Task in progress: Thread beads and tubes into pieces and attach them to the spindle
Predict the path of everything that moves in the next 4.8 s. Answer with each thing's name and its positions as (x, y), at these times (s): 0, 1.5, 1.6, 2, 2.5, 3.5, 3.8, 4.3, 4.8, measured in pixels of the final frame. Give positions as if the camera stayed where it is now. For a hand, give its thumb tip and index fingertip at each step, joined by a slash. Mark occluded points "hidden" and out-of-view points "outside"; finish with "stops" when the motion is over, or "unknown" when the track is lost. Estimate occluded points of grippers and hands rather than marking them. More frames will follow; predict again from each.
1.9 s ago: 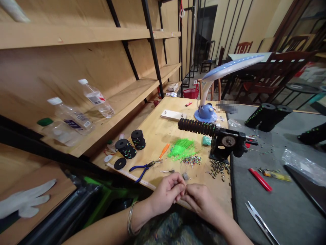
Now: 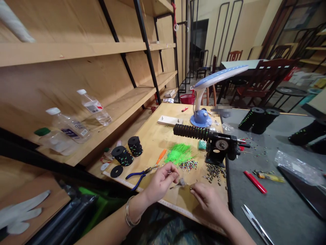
left hand: (181, 172)/(176, 178) (187, 202)/(180, 209) (189, 204)/(181, 211) (189, 213)/(190, 218) (184, 205)/(188, 200) (203, 207)/(200, 205) (194, 197)/(191, 196) (207, 218)/(220, 210) (204, 199)/(201, 207)
right hand: (192, 188)/(192, 197) (194, 183)/(192, 184) unknown

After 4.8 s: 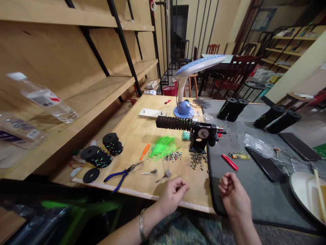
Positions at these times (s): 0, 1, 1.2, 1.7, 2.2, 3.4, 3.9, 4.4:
needle tool with small dark gray head: (152, 172) (152, 172) (152, 172) (152, 172) (154, 171) (172, 204) (171, 206) (170, 203)
left hand: (189, 185)/(187, 193) (189, 197)/(190, 205) (187, 199)/(189, 198) (175, 194)/(174, 202) (149, 173)/(155, 165) (178, 207)/(173, 208) (180, 208)/(174, 210) (176, 202)/(173, 208)
right hand: (230, 173)/(228, 177) (203, 182)/(200, 185) (197, 186)/(196, 192) (176, 200)/(175, 206) (177, 199)/(179, 207) (175, 202)/(175, 209) (175, 203)/(175, 208) (177, 202)/(177, 211)

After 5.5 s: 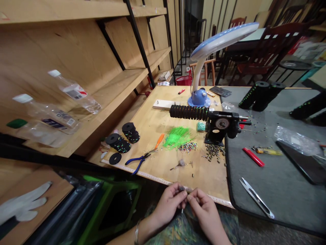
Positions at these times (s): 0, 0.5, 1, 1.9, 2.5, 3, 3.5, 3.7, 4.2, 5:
needle tool with small dark gray head: (182, 191) (182, 191) (184, 193) (183, 197) (181, 196) (175, 177) (181, 187) (184, 190) stops
small dark tube piece on thin line: (193, 175) (193, 175) (193, 175) (193, 175) (193, 175) (197, 188) hidden hidden hidden (196, 188)
left hand: (189, 192)/(184, 195) (189, 191)/(185, 196) (189, 195)/(187, 198) (195, 205)/(190, 197) (190, 195)/(190, 197) (181, 177)/(179, 179) (186, 189)/(184, 190) (189, 193)/(185, 193) (190, 194)/(187, 195) (191, 191)/(187, 195)
right hand: (187, 194)/(190, 204) (188, 194)/(190, 204) (189, 192)/(189, 197) (196, 190)/(196, 196) (192, 193)/(191, 197) (193, 198)/(198, 205) (196, 189)/(195, 193) (194, 191)/(193, 194) (190, 191)/(189, 195) (190, 193)/(191, 200)

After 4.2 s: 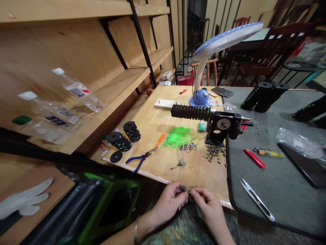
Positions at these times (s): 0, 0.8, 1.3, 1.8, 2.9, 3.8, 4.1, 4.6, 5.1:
left hand: (189, 194)/(187, 194) (191, 190)/(186, 194) (189, 185)/(185, 191) (186, 186)/(184, 189) (185, 187)/(186, 190) (186, 190)/(187, 193) (191, 194)/(187, 192) (188, 194)/(188, 195) (185, 189)/(188, 187)
right hand: (190, 191)/(189, 195) (190, 193)/(191, 200) (189, 191)/(192, 199) (191, 195)/(195, 201) (189, 196)/(191, 201) (193, 186)/(194, 190) (196, 185)/(197, 191) (195, 187)/(196, 192) (188, 190)/(190, 195)

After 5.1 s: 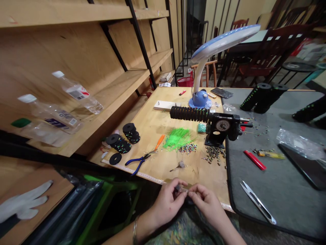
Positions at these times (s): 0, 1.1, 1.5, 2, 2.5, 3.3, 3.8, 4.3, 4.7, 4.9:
needle tool with small dark gray head: (178, 189) (180, 183) (177, 180) (175, 184) (170, 174) (164, 161) stops
needle tool with large gray head: (181, 165) (181, 165) (181, 165) (181, 165) (181, 165) (187, 178) (187, 180) (180, 178) stops
left hand: (185, 191)/(187, 190) (191, 186)/(192, 187) (189, 180)/(188, 184) (185, 183)/(185, 188) (168, 168)/(173, 161) (190, 181)/(187, 181) (193, 186)/(188, 183) (190, 181)/(185, 184) stops
right hand: (188, 193)/(189, 198) (195, 188)/(197, 195) (196, 189)/(194, 181) (186, 189)/(187, 195) (196, 179)/(197, 186) (195, 180)/(193, 183) (195, 181)/(194, 184) (194, 182)/(194, 186) (192, 184)/(193, 191) (192, 184)/(193, 191)

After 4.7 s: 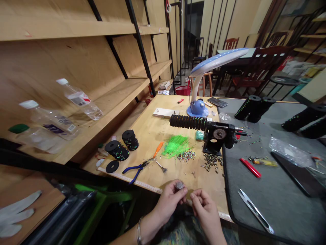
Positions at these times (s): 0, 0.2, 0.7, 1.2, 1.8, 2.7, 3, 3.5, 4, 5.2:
needle tool with large gray head: (180, 186) (180, 187) (182, 189) (182, 190) (181, 189) (185, 195) (186, 195) (185, 192) (183, 191) (147, 186)
left hand: (190, 189)/(184, 192) (190, 188)/(184, 192) (189, 191)/(186, 195) (189, 191)/(186, 195) (188, 191)/(185, 194) (185, 196)/(189, 198) (187, 197)/(188, 201) (192, 200)/(189, 195) (190, 197)/(189, 196) (161, 191)/(160, 193)
right hand: (191, 193)/(192, 200) (191, 192)/(192, 200) (191, 191)/(192, 200) (192, 191)/(194, 201) (190, 192)/(192, 202) (192, 190)/(191, 195) (194, 189)/(193, 195) (199, 187)/(199, 195) (198, 188)/(198, 196) (189, 175)/(187, 179)

